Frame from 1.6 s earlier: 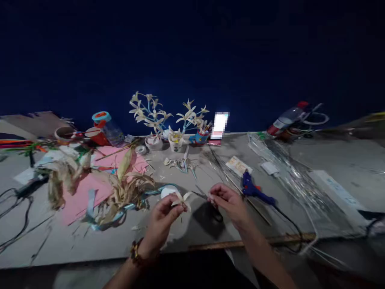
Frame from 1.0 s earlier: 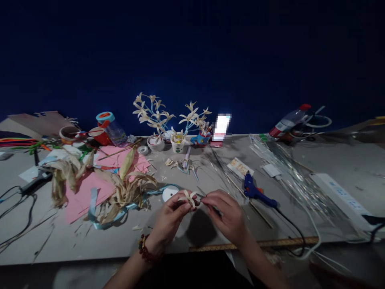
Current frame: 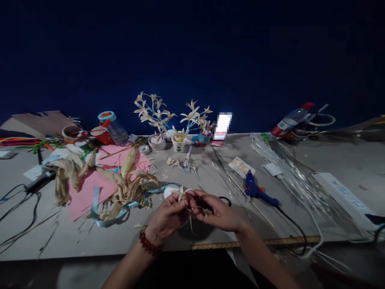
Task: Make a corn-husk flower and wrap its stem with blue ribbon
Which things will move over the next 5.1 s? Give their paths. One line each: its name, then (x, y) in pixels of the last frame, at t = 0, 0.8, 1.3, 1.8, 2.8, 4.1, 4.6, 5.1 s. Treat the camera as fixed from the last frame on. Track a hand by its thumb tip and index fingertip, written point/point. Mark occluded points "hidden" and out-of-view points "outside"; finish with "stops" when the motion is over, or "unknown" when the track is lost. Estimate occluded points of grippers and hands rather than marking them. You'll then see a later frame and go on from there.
corn-husk flower: (183, 197) (76, 170) (163, 195) (265, 224) (110, 207) (185, 193) (186, 203) (185, 204)
blue hot glue gun: (257, 191) (257, 191) (257, 191) (257, 191) (257, 191) (243, 223) (250, 239) (241, 239)
left hand: (186, 202)/(186, 203) (88, 187)/(79, 194) unknown
right hand: (196, 214)/(188, 197) (241, 175)/(242, 178) unknown

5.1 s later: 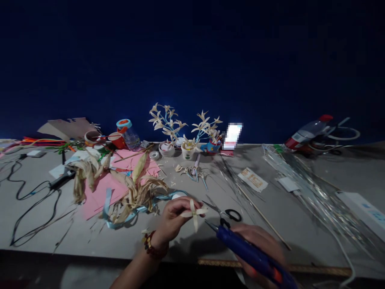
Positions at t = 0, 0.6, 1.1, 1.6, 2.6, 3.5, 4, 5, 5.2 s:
corn-husk flower: (194, 213) (192, 206) (193, 208) (191, 202) (191, 202) (189, 200) stops
blue hot glue gun: (254, 255) (240, 250) (255, 252) (248, 251) (237, 249) (235, 245) (228, 239) (224, 236) (224, 236)
left hand: (194, 211)/(197, 216) (193, 211)/(194, 213) (188, 206)/(192, 209) (187, 205)/(188, 207) (189, 204)/(188, 207) (190, 203)/(191, 204) (191, 202)/(185, 204) stops
right hand: (240, 260)/(234, 241) (236, 258)/(227, 236) (243, 258)/(238, 236) unknown

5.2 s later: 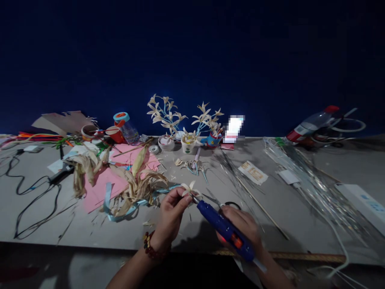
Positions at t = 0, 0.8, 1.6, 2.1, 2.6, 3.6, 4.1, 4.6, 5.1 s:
corn-husk flower: (190, 191) (191, 191) (191, 191) (188, 191) (188, 190) (195, 188) (202, 194) stops
blue hot glue gun: (224, 229) (225, 228) (226, 229) (248, 193) (254, 194) (266, 198) stops
left hand: (191, 197)/(185, 198) (191, 196)/(186, 198) (191, 196)/(187, 199) (188, 198)/(185, 201) (188, 199)/(185, 201) (197, 195)/(194, 200) (203, 199)/(200, 203) stops
right hand: (220, 223)/(217, 216) (220, 222)/(220, 219) (222, 222)/(220, 217) (248, 199)/(247, 188) unknown

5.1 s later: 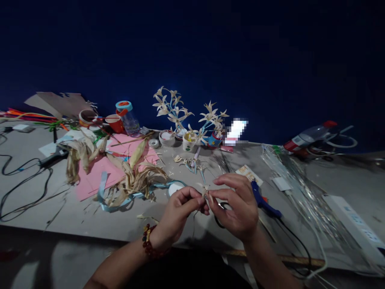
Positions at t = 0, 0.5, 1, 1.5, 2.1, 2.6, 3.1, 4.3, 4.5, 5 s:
corn-husk flower: (205, 193) (203, 192) (205, 200) (208, 204) (209, 205) (210, 206) (209, 206) (202, 199) (196, 189) (196, 186)
left hand: (204, 198)/(201, 203) (203, 198)/(199, 200) (201, 200)/(200, 204) (202, 204)/(201, 207) (201, 204)/(202, 207) (198, 207)/(204, 208) (198, 206)/(203, 208) (194, 201)/(195, 203) (194, 194)/(191, 197) (196, 192)/(192, 194)
right hand: (213, 194)/(211, 196) (216, 201)/(216, 197) (214, 204)/(216, 196) (219, 209)/(212, 208) (221, 207)/(214, 210) (218, 208)/(215, 211) (218, 209)/(215, 211) (227, 205)/(235, 202) (218, 196)/(221, 202) (208, 197)/(204, 196)

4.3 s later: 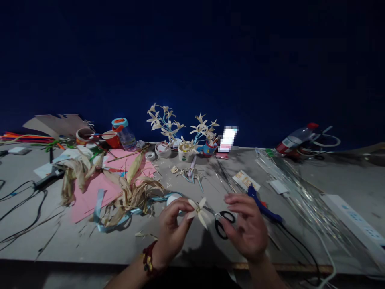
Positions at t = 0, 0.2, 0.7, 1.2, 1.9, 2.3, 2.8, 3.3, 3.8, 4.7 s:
corn-husk flower: (199, 210) (192, 200) (192, 197) (196, 199) (198, 202) (198, 205) (198, 207) (192, 199) (195, 204) (226, 189)
left hand: (190, 213)/(191, 214) (190, 205)/(188, 209) (192, 203)/(188, 206) (195, 205)/(192, 208) (194, 206)/(192, 211) (193, 209)/(193, 213) (191, 210)/(192, 214) (194, 205)/(191, 207) (196, 211)/(194, 211) (109, 207)/(119, 203)
right hand: (223, 214)/(229, 210) (214, 206)/(218, 211) (204, 208)/(200, 207) (197, 204)/(200, 205) (199, 205)/(201, 205) (200, 208)/(201, 207) (203, 209)/(205, 208) (206, 214)/(205, 214) (197, 216)/(198, 219) (228, 203)/(227, 205)

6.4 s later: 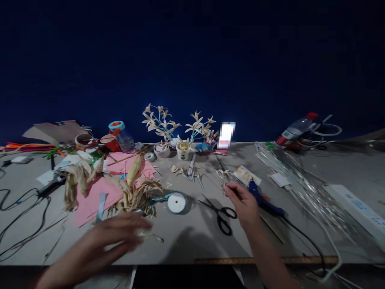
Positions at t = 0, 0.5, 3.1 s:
corn-husk flower: (224, 176) (201, 184) (216, 236)
right hand: (224, 189)/(223, 189) (202, 200)/(201, 202) (220, 177)/(220, 179)

